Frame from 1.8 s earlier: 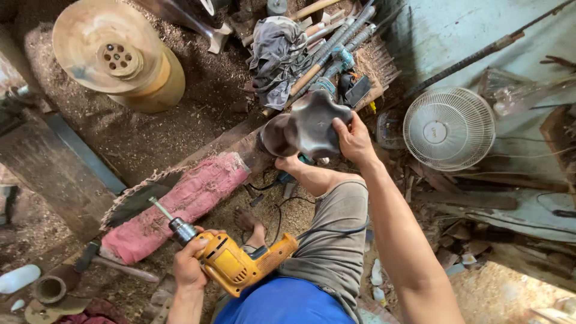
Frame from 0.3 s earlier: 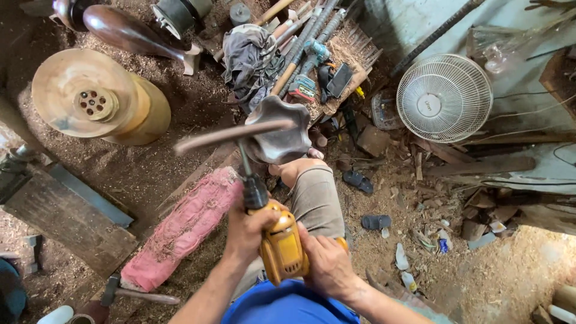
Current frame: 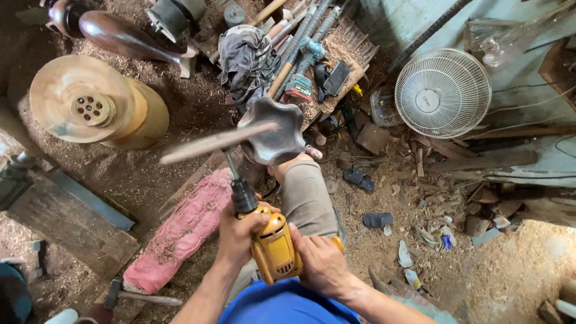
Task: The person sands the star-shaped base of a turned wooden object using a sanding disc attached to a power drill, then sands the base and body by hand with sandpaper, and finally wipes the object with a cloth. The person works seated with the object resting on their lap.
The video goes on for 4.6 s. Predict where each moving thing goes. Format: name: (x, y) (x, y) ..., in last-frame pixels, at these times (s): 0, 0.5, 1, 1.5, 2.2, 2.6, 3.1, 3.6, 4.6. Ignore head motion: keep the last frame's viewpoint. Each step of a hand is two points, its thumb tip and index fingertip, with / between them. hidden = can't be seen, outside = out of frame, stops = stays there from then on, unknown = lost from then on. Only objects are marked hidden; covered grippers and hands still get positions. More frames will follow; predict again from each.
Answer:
yellow power drill with sanding disc: (268, 229) (293, 218) (303, 220) (304, 228) (260, 224) (261, 226) (266, 233) (285, 238) (277, 231)
left hand: (263, 216)/(261, 198) (294, 194)/(289, 191) (300, 196)/(294, 190) (300, 211)/(297, 205) (251, 217)/(249, 196) (250, 217)/(252, 198) (255, 219)/(258, 204) (272, 227)/(270, 207) (266, 219)/(264, 198)
right hand: (297, 263)/(294, 223) (314, 259)/(317, 212) (320, 268)/(324, 218) (321, 269)/(325, 221) (302, 250)/(285, 217) (307, 249)/(285, 217) (318, 274)/(292, 225) (337, 280)/(314, 230) (324, 267)/(306, 222)

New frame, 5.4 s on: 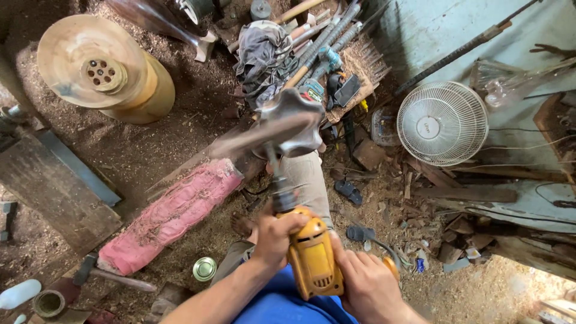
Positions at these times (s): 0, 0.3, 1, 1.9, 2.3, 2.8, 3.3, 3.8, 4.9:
yellow power drill with sanding disc: (307, 233) (328, 242) (287, 227) (294, 240) (280, 210) (274, 207) (274, 221) (275, 222) (277, 225)
left hand: (302, 217)/(298, 192) (330, 223)/(322, 210) (277, 212)/(271, 191) (284, 228)/(279, 202) (271, 197)/(281, 194) (262, 190)/(261, 164) (262, 207)/(264, 185) (263, 209)/(265, 186) (263, 218)/(265, 183)
right hand: (343, 282)/(333, 234) (350, 287)/(355, 242) (330, 272)/(313, 221) (347, 285)/(325, 234) (327, 256)/(303, 205) (315, 245)/(301, 199) (306, 269)/(298, 216) (319, 273)/(300, 220) (327, 258)/(318, 228)

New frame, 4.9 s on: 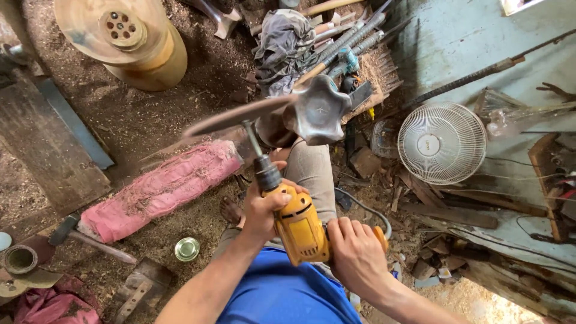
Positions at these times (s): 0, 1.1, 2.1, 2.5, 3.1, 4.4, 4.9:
yellow power drill with sanding disc: (292, 207) (296, 207) (289, 209) (299, 205) (311, 220) (281, 199) (292, 211)
left hand: (282, 196)/(285, 164) (286, 194)/(294, 169) (280, 196)/(279, 161) (291, 191)/(298, 161) (303, 203)/(306, 178) (272, 186)/(287, 184) (283, 200)/(292, 175)
right hand: (335, 246)/(333, 215) (336, 262)/(336, 243) (333, 247)/(331, 225) (334, 253)/(334, 236) (351, 275)/(349, 256) (321, 240)/(320, 227) (336, 251)/(335, 238)

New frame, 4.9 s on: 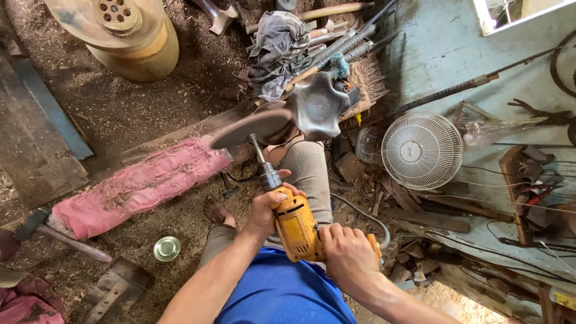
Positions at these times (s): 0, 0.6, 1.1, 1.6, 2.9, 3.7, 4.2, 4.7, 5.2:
yellow power drill with sanding disc: (290, 208) (299, 222) (300, 221) (203, 247) (199, 260) (270, 201) (268, 204) (267, 209) (272, 219)
dark turned wooden vase with star-shaped end: (307, 109) (307, 109) (307, 109) (301, 108) (267, 97) (303, 114) stops
left hand: (281, 196)/(289, 172) (288, 212)/(299, 187) (294, 209)/(301, 191) (186, 232)/(190, 224) (182, 243)/(183, 235) (273, 186)/(274, 166) (263, 192)/(269, 169) (258, 196)/(269, 177) (263, 202)/(273, 182)
right hand: (332, 248)/(331, 235) (340, 264)/(339, 253) (337, 266)/(336, 252) (311, 99)/(350, 79) (262, 115)/(271, 81) (299, 242)/(299, 206) (300, 243)/(296, 206) (305, 249)/(295, 208) (311, 270)/(304, 220)

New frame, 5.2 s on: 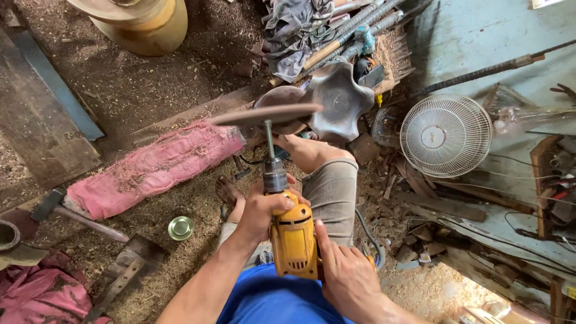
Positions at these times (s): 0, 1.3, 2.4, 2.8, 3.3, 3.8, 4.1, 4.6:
yellow power drill with sanding disc: (292, 219) (312, 224) (324, 248) (319, 248) (308, 252) (288, 225) (283, 208) (294, 211)
left hand: (285, 202)/(294, 180) (312, 207)/(313, 182) (340, 235)/(334, 219) (336, 235)/(330, 216) (336, 237)/(323, 202) (304, 210)/(295, 187) (287, 195)/(284, 160) (286, 199)/(291, 167)
right hand: (330, 271)/(326, 222) (344, 282)/(346, 229) (328, 295)/(344, 251) (308, 285)/(329, 246) (286, 289)/(303, 251) (294, 264)/(308, 223) (301, 253)/(310, 208) (338, 261)/(326, 211)

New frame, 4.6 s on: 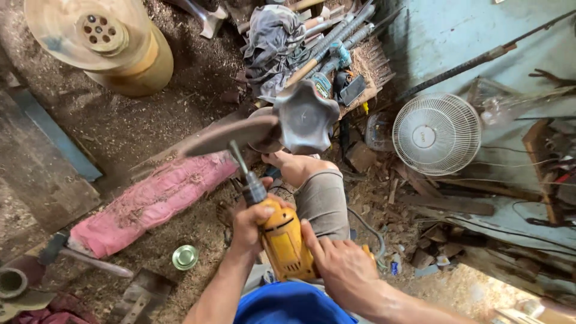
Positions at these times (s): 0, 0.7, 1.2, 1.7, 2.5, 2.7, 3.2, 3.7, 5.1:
yellow power drill with sanding disc: (277, 223) (299, 244) (296, 236) (295, 214) (286, 223) (294, 227) (288, 229) (285, 228) (278, 221)
left hand: (266, 212)/(271, 181) (284, 230)/(289, 195) (285, 225)/(288, 192) (281, 199)/(297, 194) (267, 210)/(276, 173) (271, 213)/(282, 175) (270, 216)/(280, 177) (270, 213)/(279, 174) (262, 210)/(274, 176)
right hand: (325, 269)/(308, 220) (356, 289)/(334, 240) (352, 281)/(331, 232) (347, 260)/(321, 212) (340, 263)/(328, 227) (347, 277)/(342, 251) (335, 285)/(330, 260) (328, 284)/(326, 257) (330, 263)/(326, 248)

